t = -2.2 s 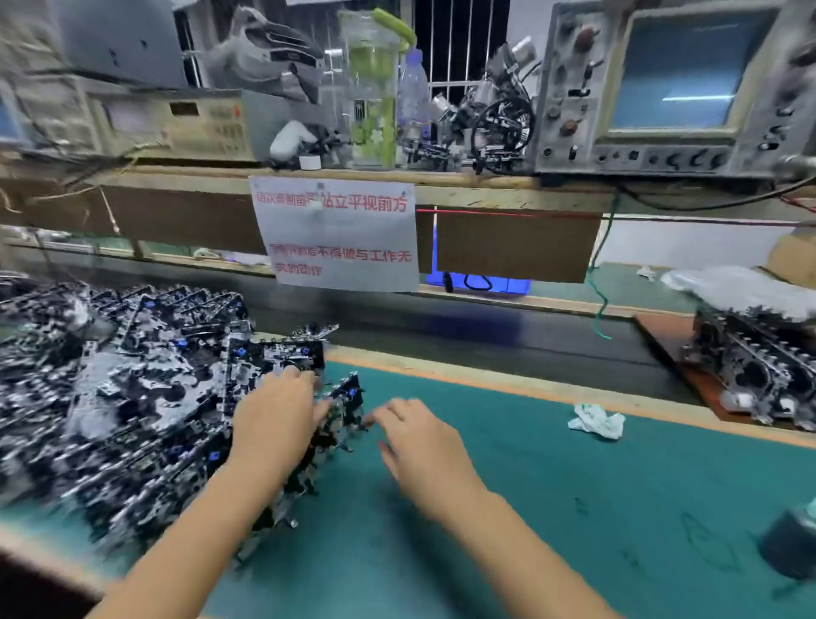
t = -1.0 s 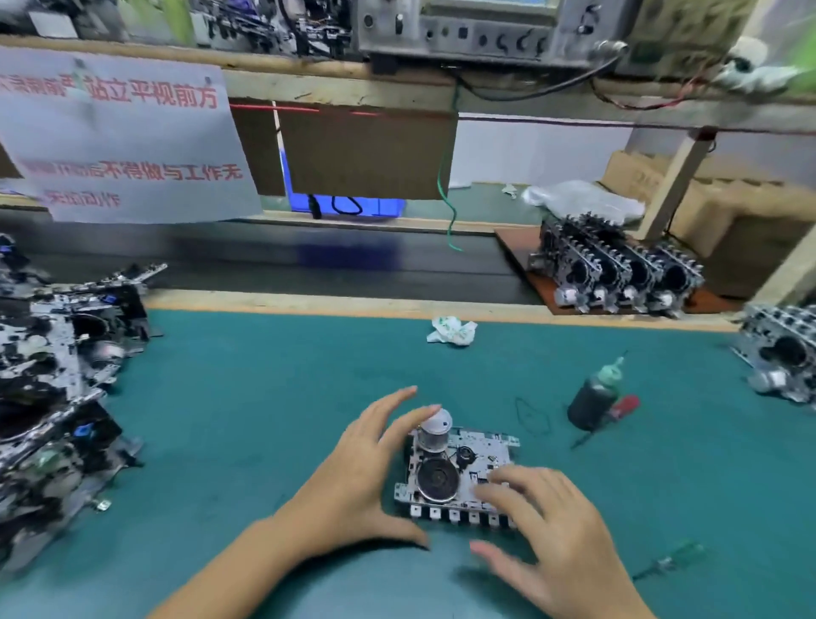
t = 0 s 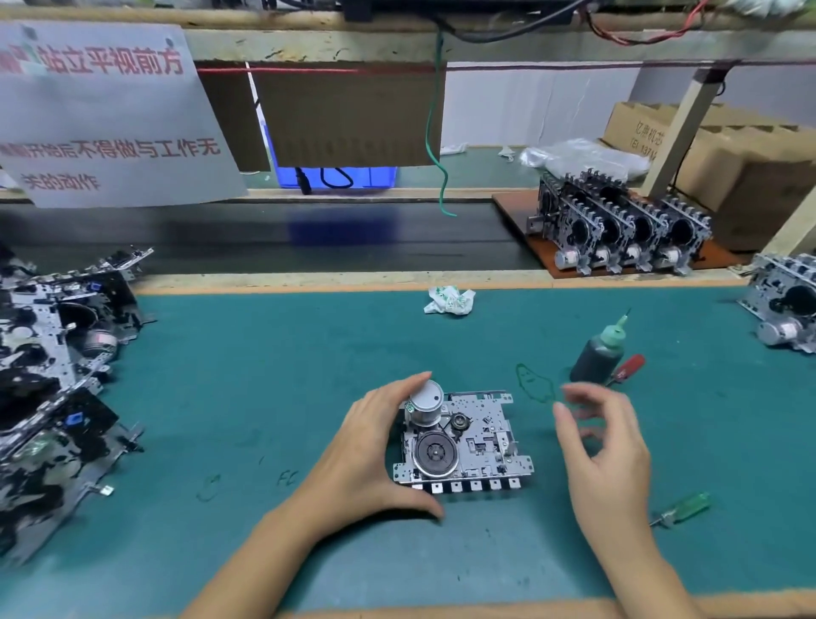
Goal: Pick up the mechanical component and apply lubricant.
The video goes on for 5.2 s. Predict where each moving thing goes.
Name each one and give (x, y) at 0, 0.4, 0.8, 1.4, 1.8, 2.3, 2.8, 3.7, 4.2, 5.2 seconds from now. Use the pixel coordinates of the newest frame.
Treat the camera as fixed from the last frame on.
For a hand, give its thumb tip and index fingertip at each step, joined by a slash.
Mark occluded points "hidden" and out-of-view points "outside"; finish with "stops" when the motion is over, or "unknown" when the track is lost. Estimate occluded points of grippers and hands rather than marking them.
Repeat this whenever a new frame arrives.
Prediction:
metal cassette deck mechanism: (462, 440) (462, 439) (466, 431) (411, 386) (409, 390) (409, 391) (446, 400) (432, 469) (403, 410) (403, 447)
dark lubricant bottle with green nozzle: (598, 357) (598, 357) (590, 341) (507, 367) (496, 373) (495, 375) (525, 345) (526, 375) stops
green-handled screwdriver: (666, 517) (666, 517) (666, 517) (666, 517) (666, 517) (666, 517) (666, 517) (666, 517) (666, 517) (514, 508)
left hand: (456, 519)/(438, 373) (452, 497)/(424, 368) (444, 380)/(435, 358) (453, 388)/(422, 390) (434, 391)/(462, 373) (432, 383)/(464, 370) (412, 361)/(419, 349) (433, 438)/(429, 414) (333, 347)/(457, 365) (358, 386)/(439, 418)
right hand: (552, 400)/(562, 392) (568, 365)/(603, 343) (578, 341)/(595, 326) (511, 345)/(501, 348) (486, 348)/(474, 355) (481, 349)/(476, 359) (506, 341)/(551, 336) (448, 522)/(439, 423) (495, 423)/(481, 408) (444, 452)/(466, 498)

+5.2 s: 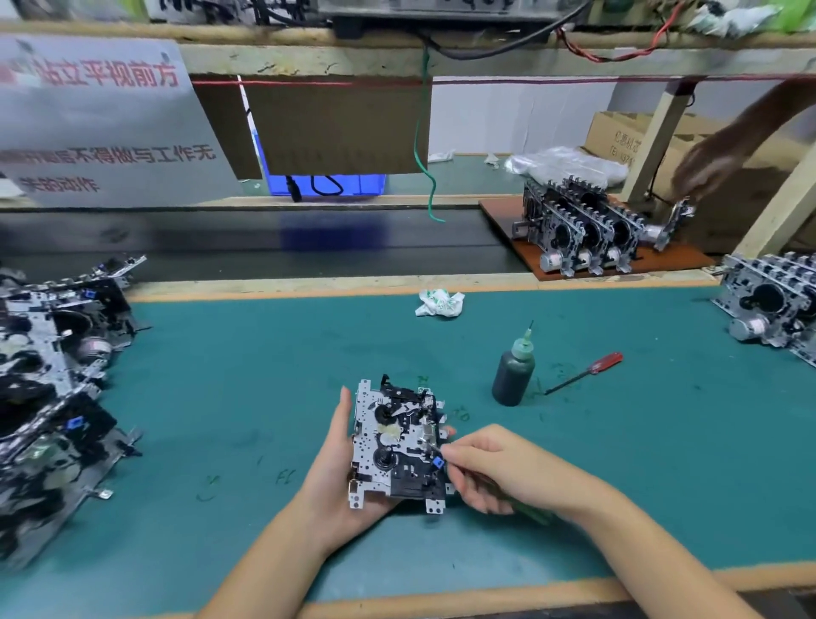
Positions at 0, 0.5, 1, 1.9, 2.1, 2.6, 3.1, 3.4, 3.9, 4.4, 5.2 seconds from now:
metal cassette deck mechanism: (398, 444) (401, 446) (403, 447) (410, 447) (408, 447) (426, 482) (436, 451) (439, 455) (443, 457) (444, 455) (447, 467)
green-handled screwdriver: (504, 494) (505, 494) (506, 494) (518, 490) (536, 482) (603, 489) stops
left hand: (353, 387)/(432, 416) (362, 391)/(433, 418) (364, 389)/(436, 418) (374, 385)/(440, 420) (360, 383)/(434, 429) (410, 380)/(431, 468) (435, 509)/(371, 502) (440, 506)/(365, 516) (434, 540)/(365, 515) (417, 500)/(363, 507) (450, 559)/(382, 530)
right hand: (437, 448)/(459, 489) (436, 449)/(475, 494) (438, 448)/(481, 504) (440, 445)/(512, 487) (484, 422)/(502, 473) (466, 515)/(493, 471) (468, 488)/(512, 484) (469, 503)/(519, 491) (461, 492)/(518, 485) (467, 510)/(516, 491) (466, 498)/(526, 488)

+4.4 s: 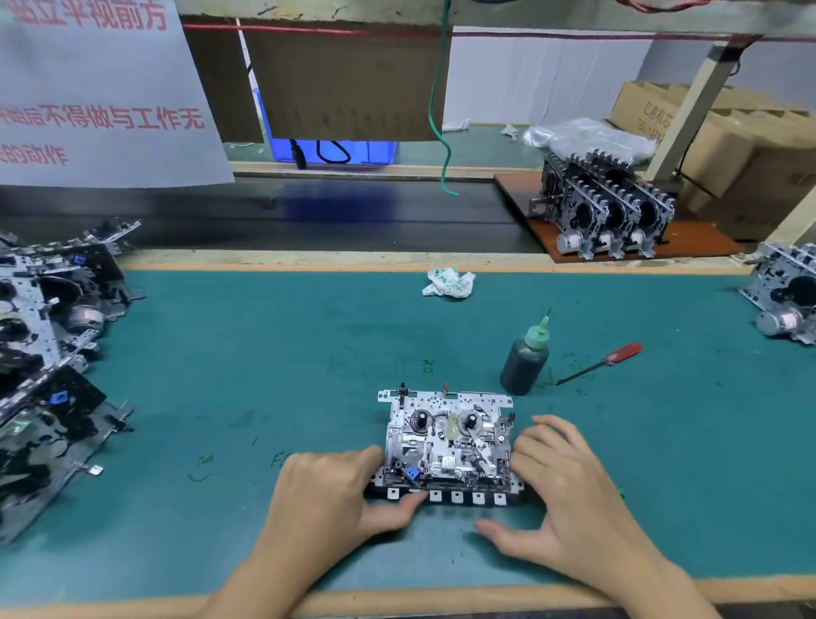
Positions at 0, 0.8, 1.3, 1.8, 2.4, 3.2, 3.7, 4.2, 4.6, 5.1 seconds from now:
metal cassette deck mechanism: (447, 445) (452, 459) (438, 459) (426, 475) (432, 478) (434, 475) (439, 474) (437, 471) (441, 479) (464, 479)
left hand: (417, 492)/(360, 496) (450, 556)/(379, 520) (413, 459)/(361, 488) (380, 426)/(325, 476) (452, 432)/(474, 420) (445, 431)/(465, 394) (446, 431)/(467, 404) (453, 435)/(472, 400) (452, 431)/(476, 407) (441, 420)/(426, 421)
right hand: (469, 504)/(521, 486) (469, 491)/(532, 484) (498, 445)/(525, 496) (488, 437)/(500, 494) (436, 478)/(443, 442) (467, 488)/(476, 463) (440, 486)/(445, 418) (447, 480)/(448, 429) (470, 485)/(484, 471) (455, 433)/(484, 423)

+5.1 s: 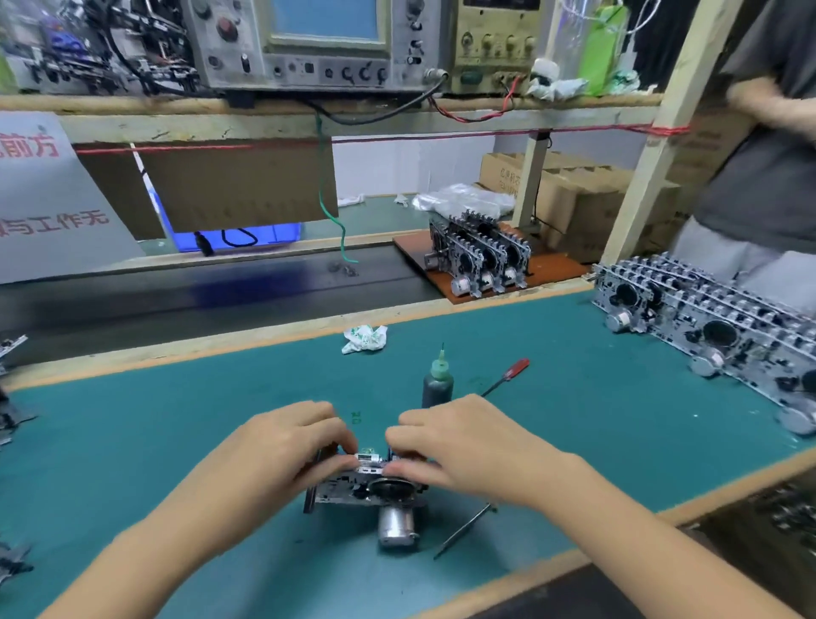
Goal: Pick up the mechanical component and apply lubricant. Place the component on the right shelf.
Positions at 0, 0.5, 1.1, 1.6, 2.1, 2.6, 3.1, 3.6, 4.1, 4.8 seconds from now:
metal cassette deck mechanism: (372, 485) (697, 369) outside (806, 375) hidden hidden hidden hidden hidden hidden
metal cassette deck mechanism: (10, 562) hidden hidden hidden outside (60, 527) (352, 473) (363, 467) stops
left hand: (362, 454)/(353, 462) (677, 350)/(672, 344) (767, 375)/(796, 341) (527, 403)/(534, 389) outside (85, 576)/(82, 512) (358, 525)/(352, 483) (367, 539)/(336, 424) (372, 544)/(337, 419) (370, 557)/(337, 419)
right hand: (378, 464)/(404, 451) (685, 372)/(745, 390) (812, 368)/outside (517, 402)/(541, 403) outside (179, 473)/(149, 467) (410, 503)/(408, 483) (441, 444)/(434, 436) (438, 445)/(433, 445) (393, 535)/(373, 416)

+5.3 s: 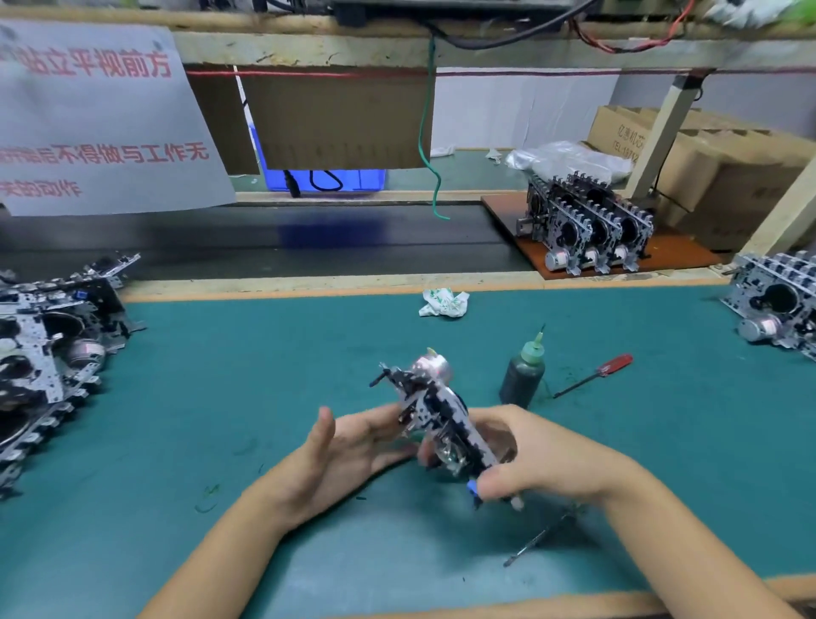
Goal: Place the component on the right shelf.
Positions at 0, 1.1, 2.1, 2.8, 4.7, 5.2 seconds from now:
metal cassette deck mechanism: (444, 424) (406, 423) (413, 423) (413, 415) (408, 446) (408, 446)
green-handled screwdriver: (555, 526) (506, 462) (513, 465) (519, 422) (514, 436) (514, 436)
left hand: (370, 434)/(423, 410) (369, 371)/(440, 397) (376, 371)/(444, 397) (350, 365)/(438, 399) (381, 390)/(417, 410) (383, 392)/(421, 413)
right hand: (452, 502)/(414, 432) (447, 421)/(467, 454) (445, 423)/(489, 468) (483, 380)/(490, 438) (524, 350)/(518, 379) (520, 353)/(515, 381)

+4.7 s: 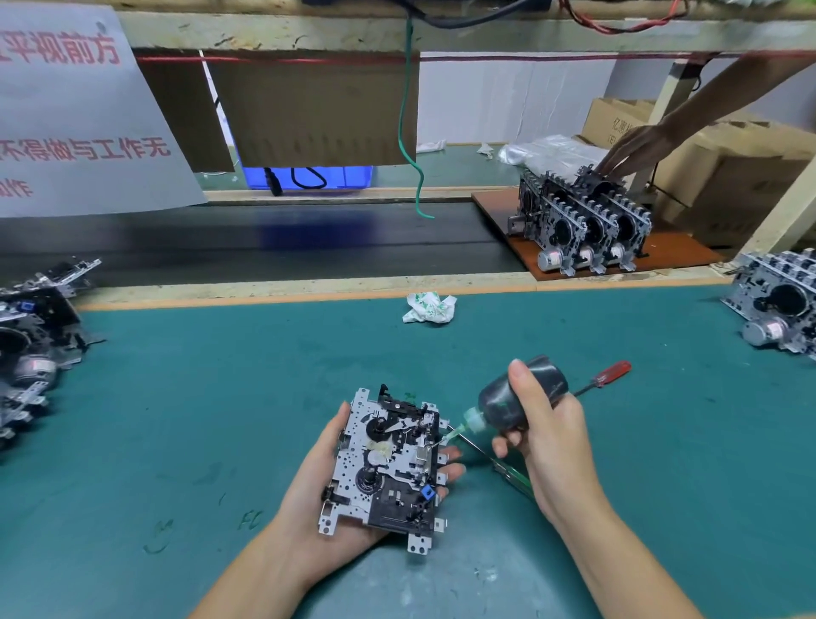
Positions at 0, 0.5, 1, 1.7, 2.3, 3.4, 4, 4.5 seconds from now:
metal cassette deck mechanism: (388, 468) (388, 468) (393, 470) (409, 515) (403, 501) (435, 494) stops
dark lubricant bottle with green nozzle: (516, 397) (515, 399) (497, 384) (501, 392) stops
left hand: (357, 408)/(399, 427) (359, 410)/(404, 430) (358, 403)/(431, 435) (424, 418)/(449, 478) (406, 589)/(327, 567) (414, 596)/(347, 569) (411, 594)/(338, 569) (433, 585)/(343, 564)
right hand: (511, 367)/(507, 396) (507, 369)/(503, 398) (480, 391)/(517, 361) (478, 557)/(492, 503) (441, 535)/(492, 512) (470, 534)/(526, 520) (472, 542)/(533, 540) (466, 544)/(534, 546)

